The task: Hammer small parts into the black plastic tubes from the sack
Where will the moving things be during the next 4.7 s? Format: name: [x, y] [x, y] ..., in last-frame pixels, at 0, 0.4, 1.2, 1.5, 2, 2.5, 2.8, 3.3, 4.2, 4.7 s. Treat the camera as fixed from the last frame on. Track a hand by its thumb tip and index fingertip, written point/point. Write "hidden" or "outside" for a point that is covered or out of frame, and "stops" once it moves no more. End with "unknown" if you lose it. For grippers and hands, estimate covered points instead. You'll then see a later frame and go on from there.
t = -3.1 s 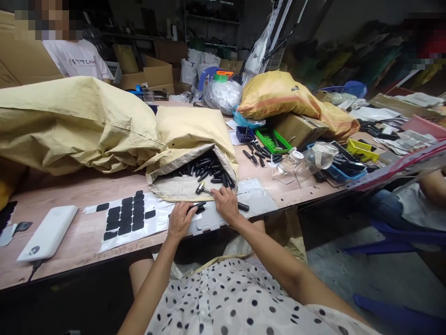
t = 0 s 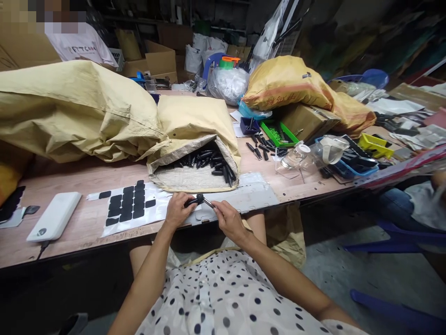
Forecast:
small hammer with black handle: [217, 210] [214, 211] [222, 191] [220, 191] [220, 192] [220, 191] [220, 193] [219, 193] [219, 204] [216, 207]
black plastic tube: [193, 201] [193, 201] [195, 202] [194, 203] [207, 242] hidden hidden hidden hidden hidden
black plastic tube: hidden hidden hidden hidden hidden hidden hidden [199, 175] [194, 197] [193, 197]
left hand: [194, 202]/[196, 200] [195, 202]/[195, 200] [194, 205]/[195, 201] [194, 205]/[195, 201] [204, 244]/[209, 242] [214, 200]/[215, 199] [204, 159]/[206, 154] [199, 176]/[199, 173] [196, 199]/[197, 197] [197, 199]/[196, 197]
right hand: [215, 207]/[207, 202] [211, 206]/[202, 201] [214, 187]/[209, 183] [213, 187]/[209, 183] [212, 187]/[209, 184] [211, 188]/[208, 184] [211, 189]/[208, 186] [211, 189]/[208, 186] [216, 201]/[209, 197] [212, 204]/[204, 199]

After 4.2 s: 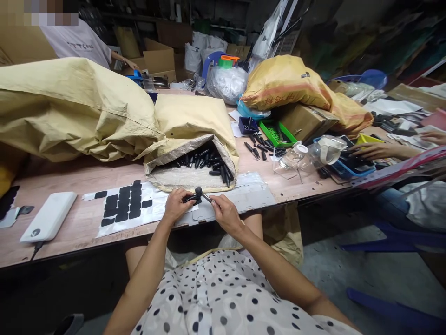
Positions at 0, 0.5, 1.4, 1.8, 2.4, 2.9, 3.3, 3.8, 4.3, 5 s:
small hammer with black handle: [216, 205] [213, 207] [220, 192] stops
left hand: [193, 199]/[194, 197] [194, 199]/[194, 198] [192, 200]/[194, 196] [189, 191]/[190, 198] [192, 203]/[195, 206] [196, 248]/[198, 242] [180, 168]/[180, 167] [180, 168]/[177, 169] [186, 202]/[186, 200] [187, 203]/[189, 198]
right hand: [213, 202]/[206, 198] [209, 205]/[201, 200] [211, 188]/[208, 184] [211, 188]/[208, 184] [210, 188]/[207, 184] [210, 187]/[207, 185] [210, 188]/[207, 186] [209, 189]/[206, 187] [210, 188]/[207, 185] [211, 188]/[205, 181]

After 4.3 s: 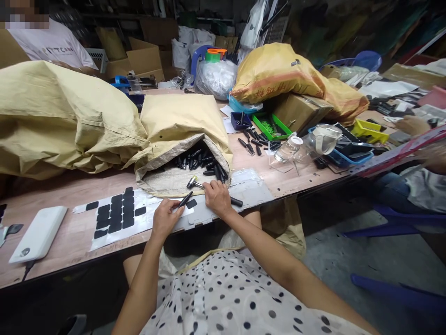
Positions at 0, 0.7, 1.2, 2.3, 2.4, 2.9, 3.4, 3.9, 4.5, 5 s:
small hammer with black handle: [214, 193] [213, 192] [211, 209] [212, 211] [213, 207] [211, 206] [214, 204] stops
right hand: [206, 189]/[203, 186] [207, 189]/[200, 182] [204, 206]/[193, 199] [204, 208]/[191, 202] [206, 205]/[193, 197] [204, 203]/[191, 195] [207, 201]/[197, 195] [210, 199]/[203, 192] stops

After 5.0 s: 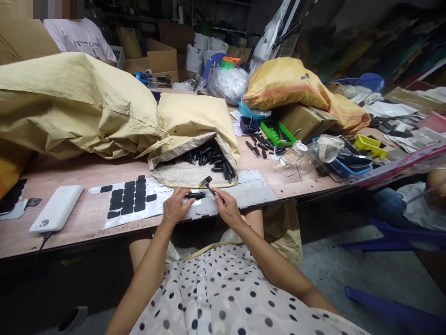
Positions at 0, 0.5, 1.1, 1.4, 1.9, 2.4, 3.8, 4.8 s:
small hammer with black handle: [222, 200] [219, 204] [213, 208] [220, 189] [220, 189] [219, 189] [218, 188] [216, 205]
left hand: [191, 198]/[191, 193] [191, 199]/[191, 196] [191, 198]/[190, 196] [191, 199]/[190, 196] [187, 197]/[190, 198] [187, 243]/[191, 242] [190, 199]/[191, 197] [191, 199]/[191, 193]
right hand: [215, 195]/[208, 188] [212, 201]/[204, 192] [206, 204]/[197, 197] [212, 187]/[207, 182] [210, 185]/[208, 182] [208, 185]/[207, 182] [209, 184]/[206, 181] [209, 201]/[200, 192]

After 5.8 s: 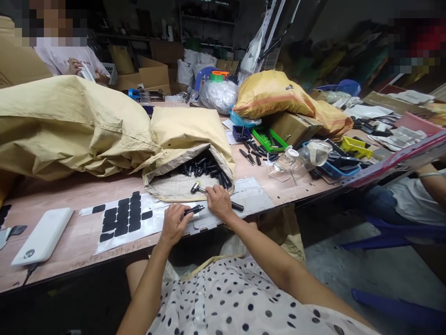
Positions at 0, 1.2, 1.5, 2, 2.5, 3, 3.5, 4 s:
small hammer with black handle: [217, 197] [213, 198] [215, 199] [214, 197] [219, 213] [215, 215] [221, 199] [218, 199]
black plastic tube: hidden hidden [217, 173] [190, 208] [191, 208] [191, 207] stops
left hand: [191, 213]/[192, 212] [219, 185]/[218, 185] [217, 176]/[217, 174] [191, 209]/[191, 207] [191, 209]/[192, 206] [192, 209]/[193, 207] [192, 209]/[193, 206] [187, 202]/[186, 213]
right hand: [207, 194]/[205, 190] [205, 198]/[203, 191] [205, 196]/[203, 192] [205, 193]/[202, 191] [213, 208]/[205, 199] [209, 212]/[198, 203] [211, 195]/[206, 190] [209, 196]/[206, 193]

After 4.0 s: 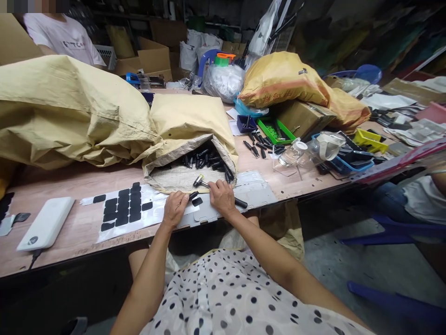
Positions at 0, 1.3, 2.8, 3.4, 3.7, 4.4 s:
small hammer with black handle: [220, 192] [218, 193] [219, 193] [219, 209] [215, 208] [220, 191]
left hand: [187, 194]/[187, 205] [204, 196]/[203, 199] [194, 200]/[192, 199] stops
right hand: [210, 188]/[207, 185] [208, 188]/[207, 185] [210, 189]/[206, 184] [214, 204]/[205, 195] [208, 204]/[199, 195] [210, 187]/[206, 183]

